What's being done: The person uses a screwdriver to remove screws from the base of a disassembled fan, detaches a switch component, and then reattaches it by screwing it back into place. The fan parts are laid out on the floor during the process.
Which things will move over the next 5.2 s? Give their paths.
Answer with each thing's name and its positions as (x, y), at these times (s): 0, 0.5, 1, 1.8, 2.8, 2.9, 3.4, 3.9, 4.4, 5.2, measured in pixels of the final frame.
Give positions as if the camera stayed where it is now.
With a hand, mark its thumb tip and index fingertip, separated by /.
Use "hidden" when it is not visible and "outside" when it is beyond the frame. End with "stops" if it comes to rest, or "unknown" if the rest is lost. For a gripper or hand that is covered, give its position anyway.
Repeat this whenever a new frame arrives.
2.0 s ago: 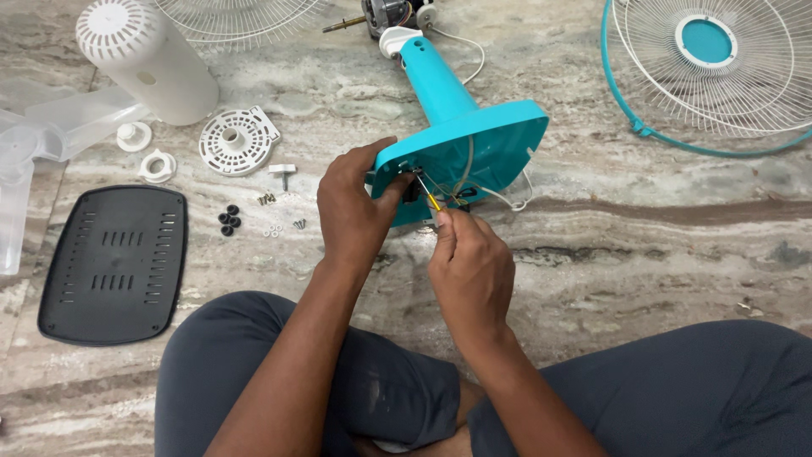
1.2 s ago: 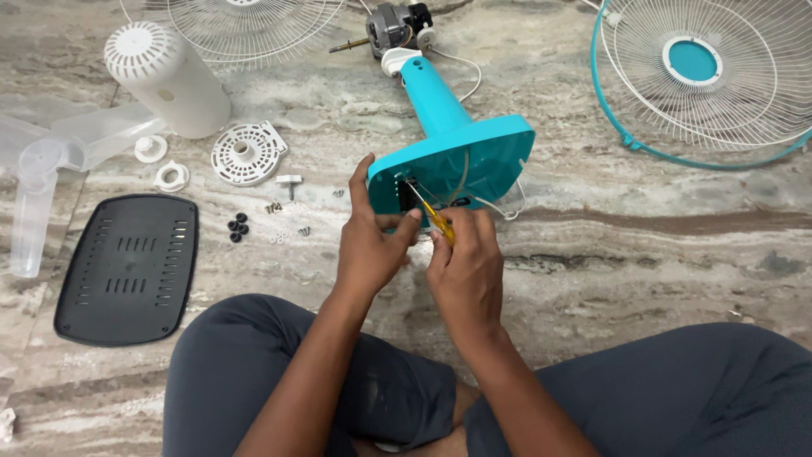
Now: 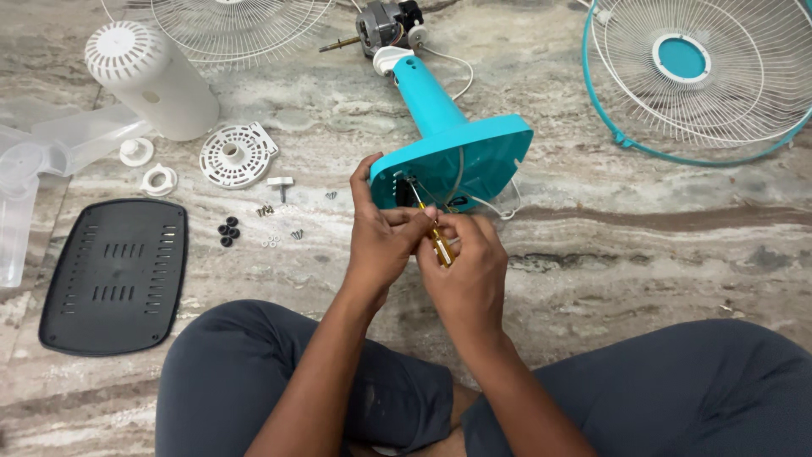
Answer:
right hand: (423, 233)/(440, 217) (436, 257)/(445, 245) (430, 250)/(449, 243) (435, 246)/(437, 249) (435, 243)/(427, 254) (427, 247)/(432, 250) (428, 250)/(434, 247) (426, 253)/(441, 246) (429, 250)/(439, 255) (426, 255)/(439, 258)

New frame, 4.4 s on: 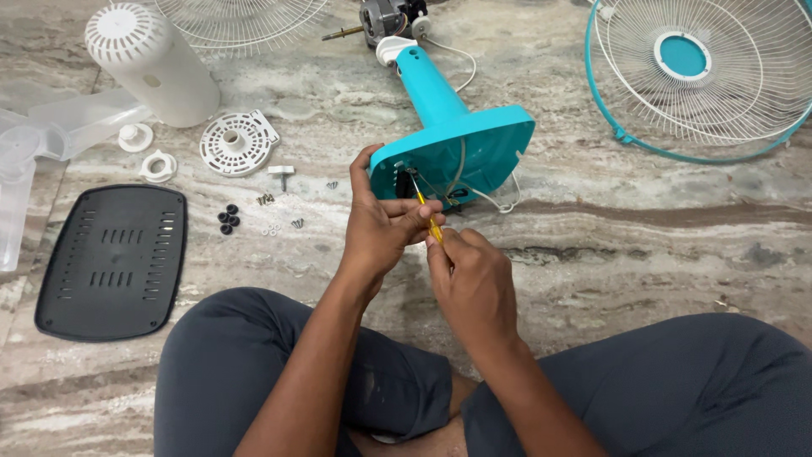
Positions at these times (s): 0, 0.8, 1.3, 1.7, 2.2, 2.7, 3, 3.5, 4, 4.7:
left hand: (429, 206)/(382, 151) (426, 209)/(381, 154) (427, 205)/(381, 153) (418, 196)/(380, 151) (399, 182)/(377, 148) (388, 169)/(372, 144) (377, 172)/(383, 155) (377, 175)/(382, 159) (395, 177)/(378, 154) (404, 186)/(380, 154)
right hand: (430, 243)/(439, 248) (427, 247)/(440, 251) (423, 237)/(433, 263) (423, 241)/(434, 247) (451, 220)/(425, 244) (434, 230)/(448, 233) (432, 237)/(443, 240) (425, 239)/(431, 249) (439, 231)/(417, 252) (418, 240)/(438, 250)

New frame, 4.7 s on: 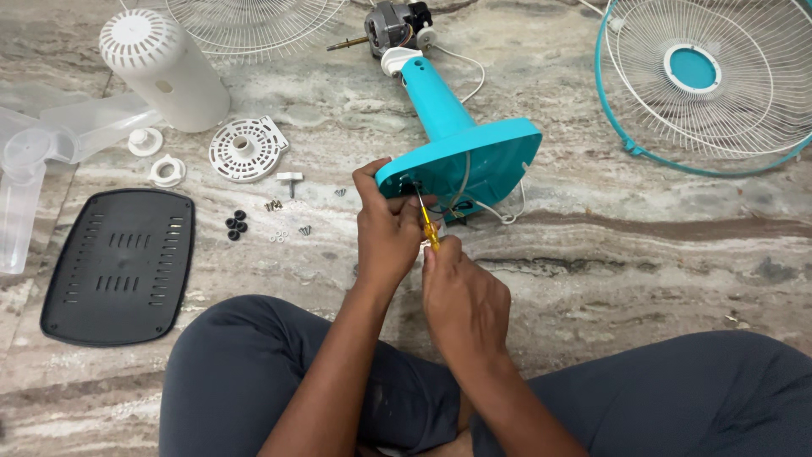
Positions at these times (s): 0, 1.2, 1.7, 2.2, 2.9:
right hand: (425, 252)/(445, 262) (438, 238)/(448, 250) (434, 226)/(430, 242) (447, 226)/(430, 244) (428, 243)/(443, 256)

